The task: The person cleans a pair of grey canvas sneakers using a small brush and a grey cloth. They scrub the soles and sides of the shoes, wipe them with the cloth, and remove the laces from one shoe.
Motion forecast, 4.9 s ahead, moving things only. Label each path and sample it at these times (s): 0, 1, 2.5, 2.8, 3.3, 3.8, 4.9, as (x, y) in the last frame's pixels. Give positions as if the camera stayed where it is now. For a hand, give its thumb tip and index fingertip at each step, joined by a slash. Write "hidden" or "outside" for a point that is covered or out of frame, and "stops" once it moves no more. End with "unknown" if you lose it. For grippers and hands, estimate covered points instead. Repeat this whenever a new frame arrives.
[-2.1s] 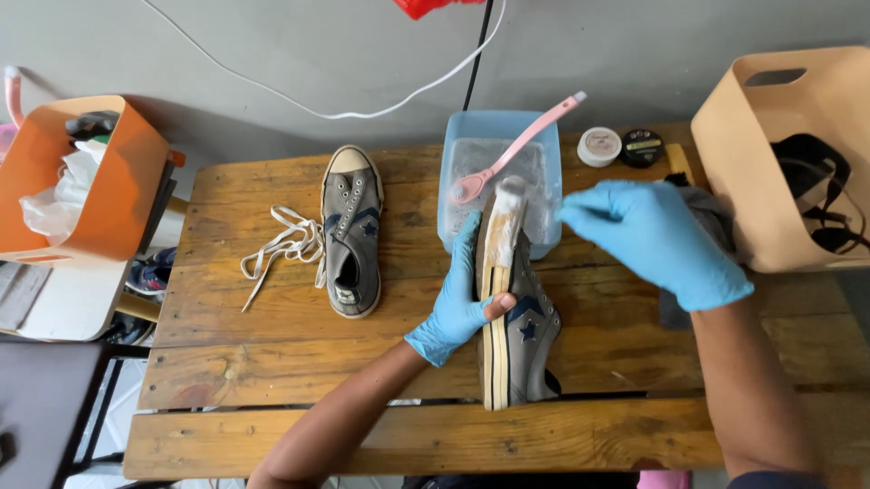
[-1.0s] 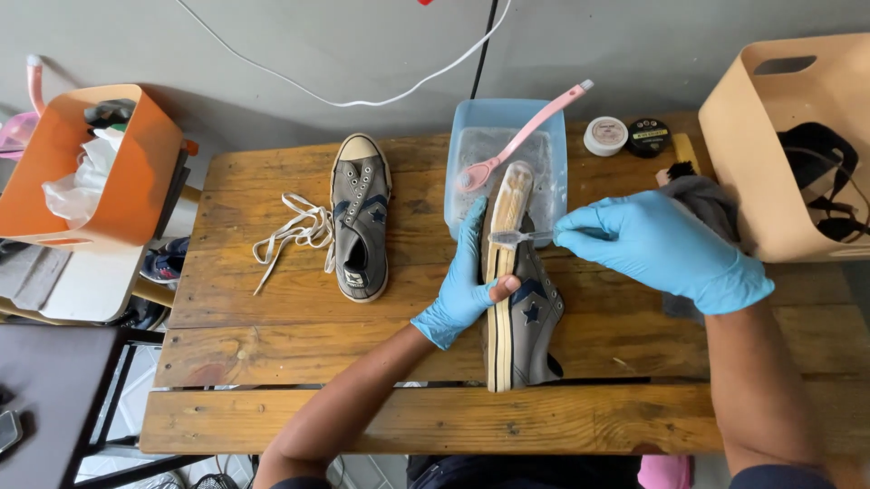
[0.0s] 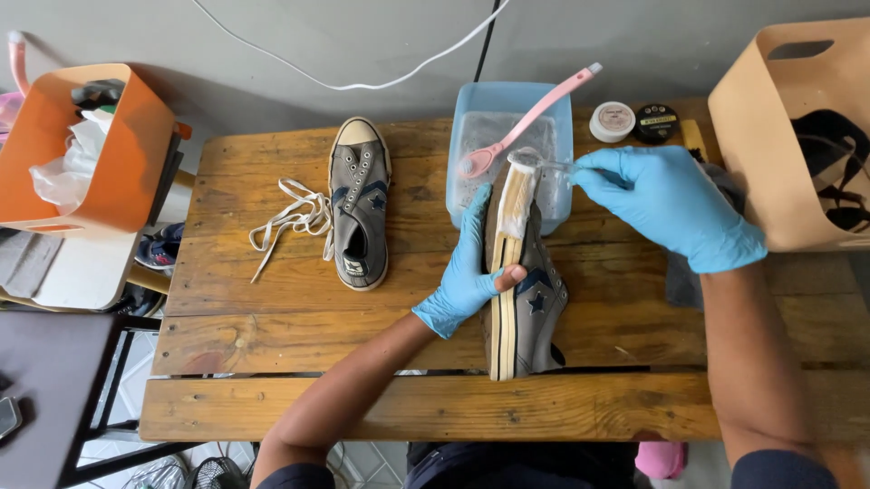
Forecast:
grey canvas sneaker with blue star: (522, 269) (525, 272) (520, 270) (523, 268) (524, 266) (523, 269) (532, 252)
small clear grey toothbrush: (570, 167) (570, 187) (554, 231) (559, 208) (568, 178) (575, 171) (673, 140)
left hand: (524, 267)/(486, 186) (521, 269)/(487, 188) (523, 269)/(485, 187) (523, 268)/(486, 187) (524, 267)/(488, 187) (523, 268)/(486, 188) (514, 302)/(502, 157)
right hand: (579, 198)/(568, 176) (586, 195)/(572, 186) (574, 223)/(562, 216) (573, 221)/(565, 220) (580, 204)/(577, 204) (588, 190)/(581, 185) (693, 159)/(663, 173)

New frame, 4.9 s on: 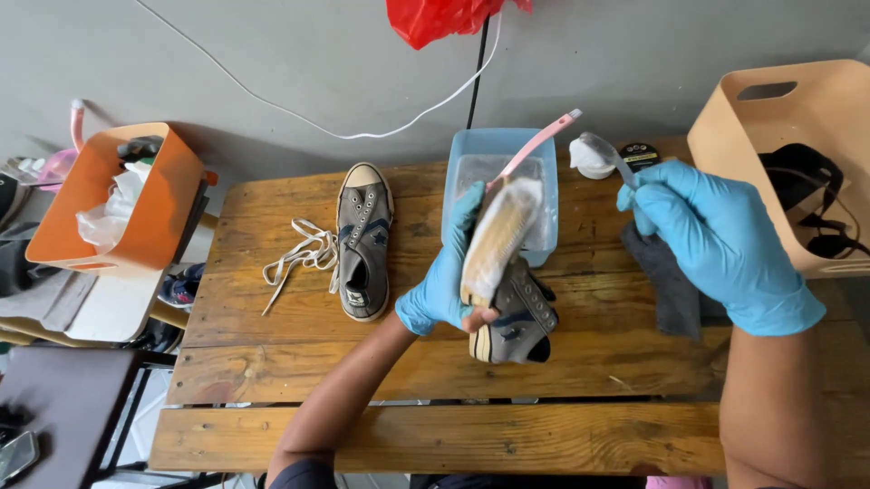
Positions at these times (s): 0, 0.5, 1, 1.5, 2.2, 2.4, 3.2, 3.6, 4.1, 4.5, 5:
grey canvas sneaker with blue star: (507, 274) (515, 254) (526, 251) (517, 241) (519, 242) (517, 246) (502, 275) (502, 250) (514, 249) (518, 251) (530, 274)
small clear grey toothbrush: (627, 174) (587, 196) (591, 232) (554, 236) (565, 219) (570, 218) (582, 218) (563, 192) (575, 213) (588, 198) (608, 238)
left hand: (492, 321)/(478, 191) (509, 295)/(488, 171) (518, 294)/(520, 171) (515, 280)/(510, 162) (515, 283)/(509, 159) (510, 294)/(516, 163) (467, 313)/(525, 194) (478, 295)/(507, 168) (509, 297)/(508, 172) (507, 305)/(514, 176) (498, 322)/(537, 197)
right hand: (644, 190)/(622, 202) (603, 214)/(599, 200) (616, 221)/(601, 209) (577, 223)/(575, 229) (579, 225)/(575, 233) (583, 218)/(580, 226) (594, 224)/(582, 222) (579, 211)/(576, 205) (598, 209)/(585, 215) (609, 204)/(588, 205) (640, 223)/(624, 235)

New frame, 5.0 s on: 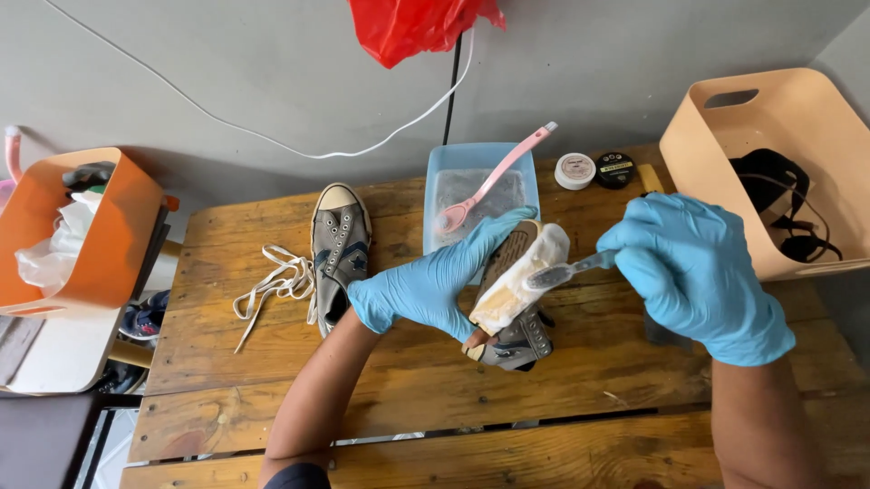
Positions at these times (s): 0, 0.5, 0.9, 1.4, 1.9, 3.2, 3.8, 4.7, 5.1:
grey canvas sneaker with blue star: (517, 299) (537, 307) (527, 299) (520, 282) (511, 266) (499, 263) (503, 260) (504, 274) (501, 276)
small clear grey toothbrush: (595, 262) (632, 235) (627, 230) (600, 226) (573, 227) (572, 214) (550, 244) (572, 218) (570, 218)
left hand: (487, 353)/(518, 217) (503, 361)/(554, 232) (505, 348)/(544, 217) (516, 337)/(517, 206) (509, 316)/(499, 177) (504, 307)/(483, 177) (506, 306)/(485, 174) (487, 331)/(494, 191) (484, 332)/(488, 190)
right hand: (628, 247)/(611, 256) (659, 176)/(687, 229) (662, 177)/(688, 228) (639, 183)/(661, 246) (583, 196)/(614, 240) (574, 247)/(572, 239) (557, 267)/(556, 253) (577, 238)/(577, 241) (579, 241)/(575, 253)

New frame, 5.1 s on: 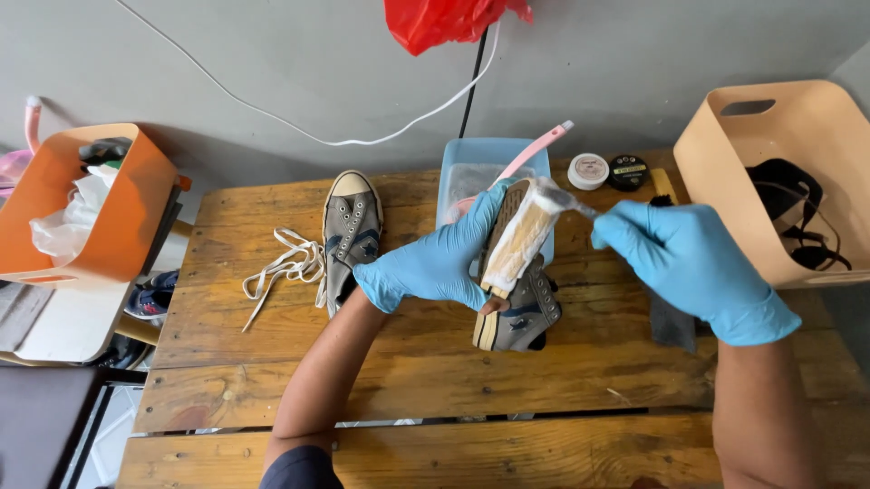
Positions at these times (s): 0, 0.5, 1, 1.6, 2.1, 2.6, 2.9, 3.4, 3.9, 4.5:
grey canvas sneaker with blue star: (518, 268) (522, 257) (517, 252) (514, 264) (507, 303) (505, 298) (497, 291) (521, 278) (520, 281) (513, 272)
small clear grey toothbrush: (591, 213) (573, 248) (568, 259) (585, 225) (613, 229) (578, 234) (580, 250) (593, 225) (593, 224) (580, 246)
left hand: (498, 322)/(509, 182) (523, 300)/(514, 175) (519, 296)/(504, 177) (505, 315)/(508, 178) (476, 346)/(535, 224) (463, 327)/(535, 235) (467, 321)/(522, 210) (508, 329)/(517, 205) (505, 334)/(522, 211) (505, 320)/(513, 183)
right hand: (599, 236)/(594, 249) (585, 252)/(585, 249) (582, 253)/(584, 246) (595, 231)/(589, 229) (624, 237)/(605, 260) (592, 247)/(615, 268) (599, 250)/(627, 282) (597, 247)/(611, 268) (599, 246)/(607, 262) (597, 241)/(603, 252)

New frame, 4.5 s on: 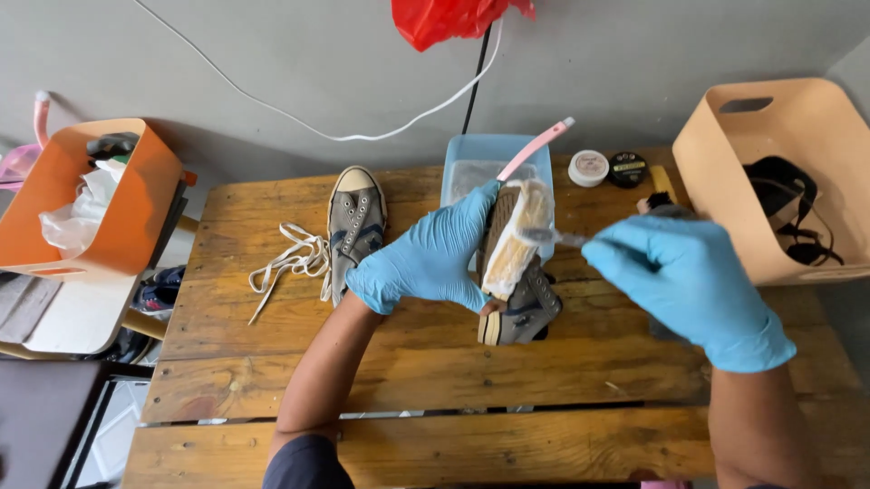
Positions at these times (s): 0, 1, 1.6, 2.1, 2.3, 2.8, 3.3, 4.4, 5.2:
grey canvas sneaker with blue star: (515, 266) (522, 274) (527, 277) (528, 274) (523, 285) (537, 266) (522, 251) (536, 268) (520, 254)
small clear grey toothbrush: (580, 242) (590, 226) (595, 232) (622, 182) (602, 200) (599, 220) (609, 217) (621, 215) (602, 198)
left hand: (507, 312)/(516, 180) (512, 317)/(523, 195) (512, 319)/(528, 195) (507, 325)/(547, 203) (489, 316)/(546, 222) (519, 321)/(492, 201) (547, 300)/(517, 221) (591, 314)/(523, 233) (529, 294)/(518, 201)
right hand: (596, 236)/(602, 247) (602, 235)/(620, 255) (611, 232)/(626, 251) (615, 222)/(601, 199) (584, 262)/(568, 199) (563, 250)/(615, 252) (616, 233)/(610, 226) (631, 239)/(637, 222) (611, 216)/(608, 215)

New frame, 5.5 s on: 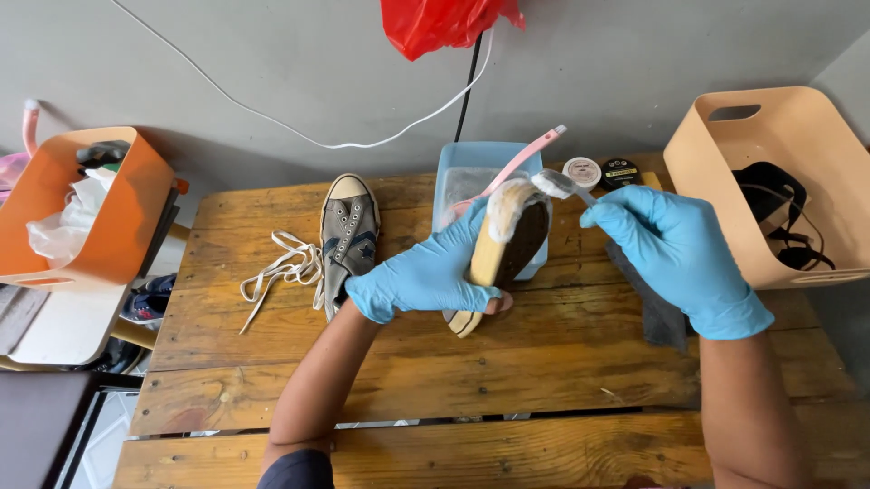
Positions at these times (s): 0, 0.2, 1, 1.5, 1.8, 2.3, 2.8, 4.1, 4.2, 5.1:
grey canvas sneaker with blue star: (500, 255) (509, 266) (533, 268) (522, 254) (520, 254) (526, 252) (541, 273) (519, 257) (527, 256) (535, 272)
small clear grey toothbrush: (589, 200) (582, 215) (606, 240) (593, 249) (586, 236) (600, 236) (617, 241) (603, 218) (593, 254) (639, 218)
left hand: (507, 304)/(520, 198) (533, 326)/(541, 225) (573, 324)/(543, 209) (565, 302)/(529, 189) (569, 296)/(532, 196) (575, 299)/(518, 197) (573, 331)/(552, 232) (558, 301)/(519, 199) (567, 308)/(528, 199) (569, 329)/(546, 211)
right hand: (600, 213)/(589, 214) (593, 224)/(589, 227) (614, 246)/(623, 244) (602, 248)/(616, 243) (599, 218)/(610, 232) (607, 229)/(619, 232) (625, 240)/(630, 230) (602, 234)/(608, 228) (603, 236)/(611, 233) (651, 233)/(656, 224)

